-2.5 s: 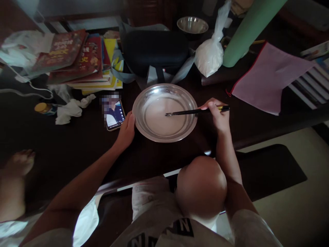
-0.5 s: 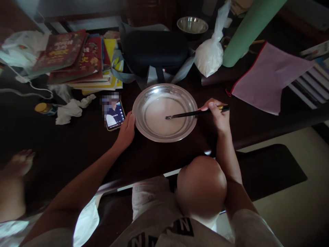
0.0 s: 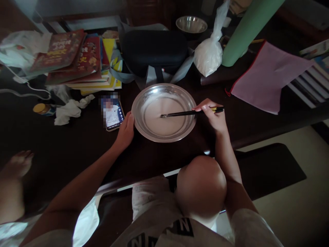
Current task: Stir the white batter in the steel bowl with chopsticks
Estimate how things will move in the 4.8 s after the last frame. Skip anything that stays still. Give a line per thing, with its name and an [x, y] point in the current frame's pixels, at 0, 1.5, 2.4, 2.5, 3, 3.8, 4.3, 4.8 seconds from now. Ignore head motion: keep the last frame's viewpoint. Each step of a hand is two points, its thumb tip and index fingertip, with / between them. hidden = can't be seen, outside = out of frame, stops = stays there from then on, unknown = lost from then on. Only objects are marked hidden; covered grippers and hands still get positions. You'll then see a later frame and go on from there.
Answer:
black chopsticks with gold bands: [192, 113] [195, 113] [198, 112] [193, 114] [198, 111] [193, 114] [197, 111] [192, 112]

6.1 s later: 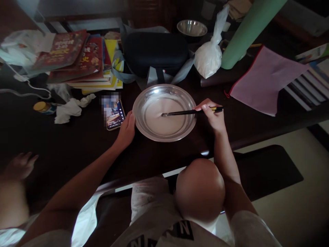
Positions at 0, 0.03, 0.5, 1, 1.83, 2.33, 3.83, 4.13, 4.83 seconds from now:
black chopsticks with gold bands: [192, 112] [193, 111] [198, 113] [196, 118] [192, 102] [185, 105] [186, 106] [191, 105] [190, 108]
right hand: [202, 105]/[197, 111] [204, 104]/[199, 111] [211, 100]/[202, 110] [204, 108]/[199, 114] [199, 85]/[196, 98] [196, 88]/[194, 100] [196, 91]/[193, 101] [198, 89]/[196, 100] [195, 92]/[194, 102]

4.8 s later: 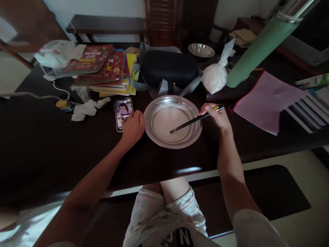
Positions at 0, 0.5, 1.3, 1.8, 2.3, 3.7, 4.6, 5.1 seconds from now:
black chopsticks with gold bands: [197, 119] [193, 117] [194, 115] [202, 114] [196, 117] [201, 115] [195, 114] [202, 113]
left hand: [141, 115]/[144, 118] [141, 113]/[145, 116] [143, 112]/[150, 118] [144, 112]/[152, 114] stops
right hand: [203, 105]/[201, 114] [203, 107]/[199, 114] [204, 105]/[200, 113] [209, 101]/[204, 109] [206, 104]/[201, 112] [207, 102]/[202, 112] [205, 105]/[201, 113] [208, 102]/[203, 111]

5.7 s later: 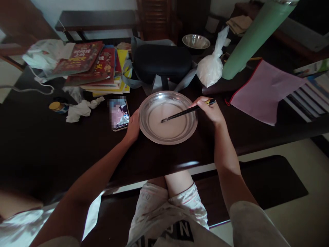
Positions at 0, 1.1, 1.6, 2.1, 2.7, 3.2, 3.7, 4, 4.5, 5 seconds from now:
black chopsticks with gold bands: [188, 110] [191, 108] [197, 110] [189, 111] [194, 111] [189, 110] [196, 110] [194, 107] [193, 112] [188, 111]

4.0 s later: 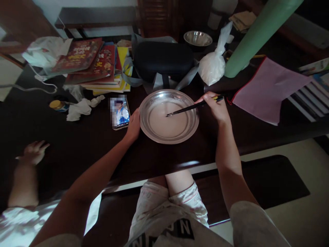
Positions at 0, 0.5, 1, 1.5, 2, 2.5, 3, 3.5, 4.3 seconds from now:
black chopsticks with gold bands: [195, 106] [194, 111] [189, 110] [196, 106] [197, 110] [190, 111] [191, 107] [198, 106] [197, 106]

